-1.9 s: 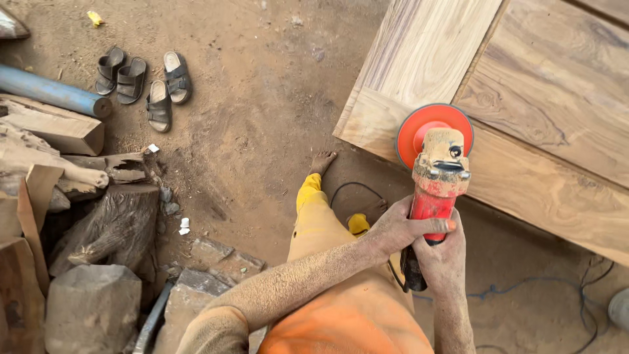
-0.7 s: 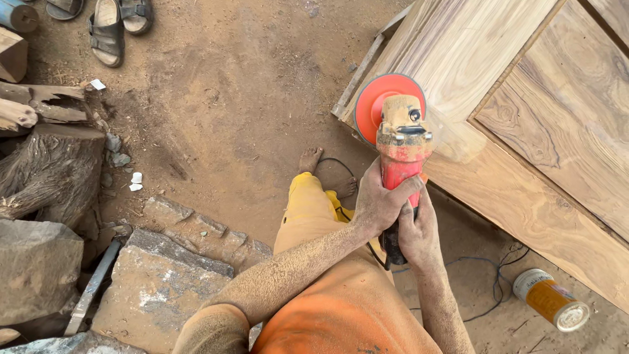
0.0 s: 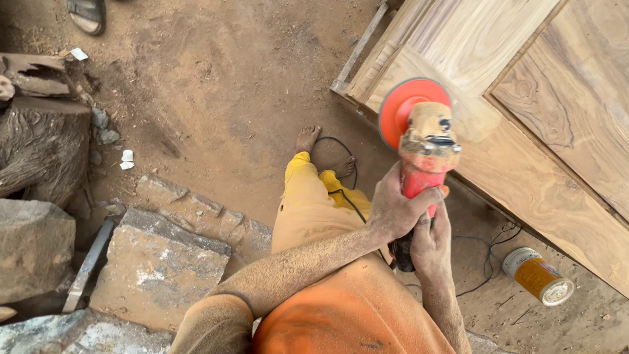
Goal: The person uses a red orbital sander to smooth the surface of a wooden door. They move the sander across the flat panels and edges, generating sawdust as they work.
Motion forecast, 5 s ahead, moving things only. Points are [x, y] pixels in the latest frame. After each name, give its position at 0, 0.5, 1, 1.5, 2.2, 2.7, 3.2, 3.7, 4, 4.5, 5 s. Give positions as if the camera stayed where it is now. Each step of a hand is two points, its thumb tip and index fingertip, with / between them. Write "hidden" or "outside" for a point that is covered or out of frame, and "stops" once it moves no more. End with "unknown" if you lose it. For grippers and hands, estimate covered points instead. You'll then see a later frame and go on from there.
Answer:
red corded sander: [428, 157] [432, 157] [408, 152] [409, 147] [427, 183] [496, 246] [575, 295] [557, 207] [450, 124] [461, 157] [585, 229]
left hand: [439, 189]/[425, 165] [443, 191]/[428, 167] [422, 184]/[415, 165] [424, 180]/[417, 159] [442, 216]/[431, 192] [511, 280]/[496, 252] [581, 326]/[549, 294] [567, 245]/[538, 218] [462, 159]/[448, 139] [474, 190]/[464, 170] [597, 265]/[572, 238]
right hand: [422, 202]/[419, 184] [425, 204]/[421, 185] [404, 201]/[409, 180] [406, 199]/[409, 177] [418, 232]/[422, 211] [476, 282]/[468, 267] [561, 325]/[540, 301] [538, 248]/[519, 226] [442, 178]/[441, 154] [455, 207]/[455, 186] [566, 265]/[549, 246]

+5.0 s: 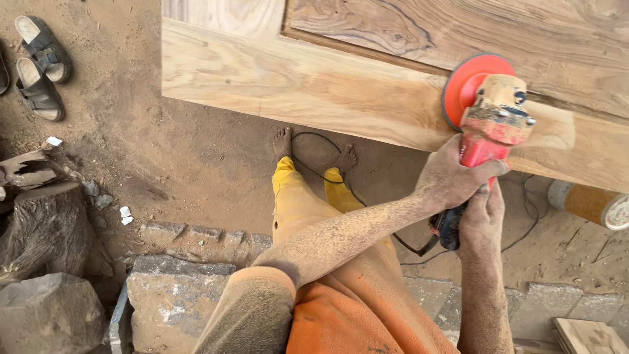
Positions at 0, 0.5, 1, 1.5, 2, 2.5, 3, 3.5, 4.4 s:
red corded sander: [490, 132] [464, 174] [241, 114] [385, 140] [507, 163] [305, 125] [337, 142] [467, 161] [309, 130]
left hand: [505, 167]/[486, 147] [473, 211]/[450, 183] [264, 139]/[263, 126] [396, 172]/[389, 150] [513, 199]/[488, 176] [320, 157]/[316, 138] [344, 173]/[340, 151] [475, 201]/[451, 180] [313, 158]/[311, 139]
right hand: [485, 179]/[472, 165] [455, 225]/[445, 204] [267, 164]/[279, 129] [390, 187]/[387, 173] [503, 201]/[481, 190] [321, 180]/[324, 156] [344, 188]/[344, 173] [456, 202]/[444, 189] [318, 172]/[319, 161]

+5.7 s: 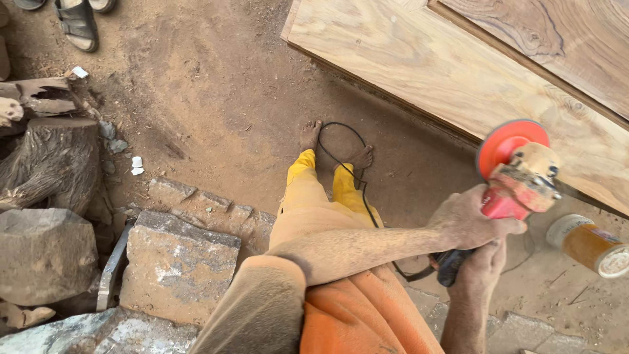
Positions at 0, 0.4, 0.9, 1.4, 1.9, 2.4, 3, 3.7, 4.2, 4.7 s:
red corded sander: [515, 192] [386, 116] [418, 128] [355, 93] [463, 158] [580, 236] [474, 188] [465, 155] [586, 247] outside
left hand: [522, 229]/[498, 202] [398, 148]/[392, 131] [424, 160]/[416, 138] [370, 128]/[366, 113] [473, 191]/[465, 170] [590, 273]/[564, 247] [483, 224]/[474, 199] [478, 188]/[468, 170] [599, 284]/[581, 258] outside/[596, 304]
right hand: [500, 237]/[487, 220] [387, 171]/[388, 147] [411, 179]/[406, 166] [360, 153]/[369, 130] [449, 207]/[450, 189] [560, 270]/[539, 257] [459, 235]/[464, 213] [456, 206]/[464, 184] [563, 285]/[552, 270] [611, 336]/[585, 314]

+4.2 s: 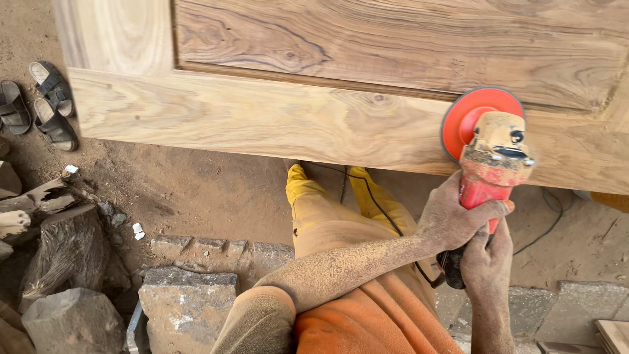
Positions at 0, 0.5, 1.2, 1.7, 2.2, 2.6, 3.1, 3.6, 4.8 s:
red corded sander: [492, 168] [613, 226] [238, 127] [397, 148] [536, 158] [319, 93] [279, 107] [230, 111] [242, 109]
left hand: [506, 206]/[493, 183] [624, 265]/[582, 230] [259, 149]/[260, 138] [408, 181]/[399, 160] [548, 198]/[517, 176] [340, 124]/[339, 110] [282, 131]/[282, 117] [245, 134]/[244, 123] [254, 131]/[257, 120]
right hand: [484, 220]/[476, 206] [595, 265]/[567, 246] [265, 175]/[274, 145] [403, 196]/[397, 180] [530, 202]/[509, 188] [339, 141]/[333, 126] [296, 150]/[298, 137] [253, 159]/[261, 135] [265, 157]/[278, 135]

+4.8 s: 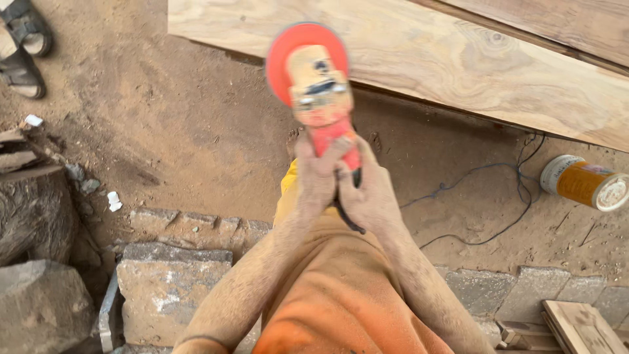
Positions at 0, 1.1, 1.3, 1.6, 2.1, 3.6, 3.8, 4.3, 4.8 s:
red corded sander: [323, 108] [540, 199] [589, 224] [551, 214] [363, 134] [577, 222] [477, 179] [467, 185] [597, 235]
left hand: [344, 140]/[339, 124] [553, 234]/[529, 207] [579, 258]/[557, 231] [561, 256]/[543, 230] [386, 163]/[379, 145] [597, 260]/[568, 228] [500, 213]/[487, 194] [487, 215]/[475, 196] [628, 276]/[602, 248]
right hand: [343, 168]/[353, 141] [526, 243]/[505, 232] [572, 262]/[550, 246] [538, 264]/[527, 236] [386, 192]/[391, 156] [563, 265]/[545, 239] [475, 226]/[481, 199] [479, 237]/[477, 207] [577, 271]/[562, 253]

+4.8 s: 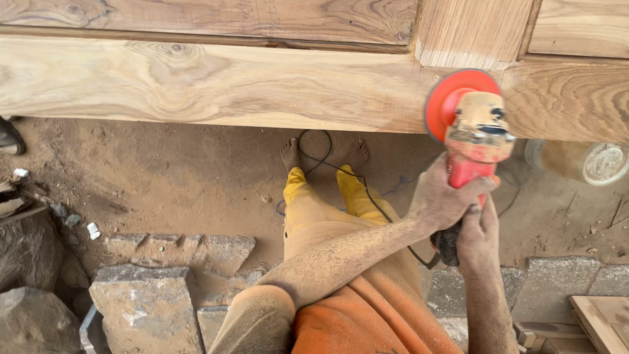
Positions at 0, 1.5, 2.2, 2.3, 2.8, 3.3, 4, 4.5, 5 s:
red corded sander: [476, 147] [472, 165] [384, 144] [319, 134] [384, 99] [479, 122] [419, 140] [425, 112] [471, 109]
left hand: [493, 182]/[476, 160] [490, 201]/[472, 175] [403, 173]/[393, 154] [341, 158]/[337, 142] [403, 130]/[395, 119] [495, 158]/[479, 140] [438, 171]/[424, 149] [442, 145]/[430, 127] [487, 142]/[469, 123]
right hand: [474, 198]/[467, 185] [475, 215]/[465, 200] [398, 194]/[399, 167] [344, 180]/[349, 151] [397, 152]/[401, 129] [478, 172]/[475, 154] [423, 185]/[424, 162] [432, 163]/[433, 146] [469, 159]/[464, 145]

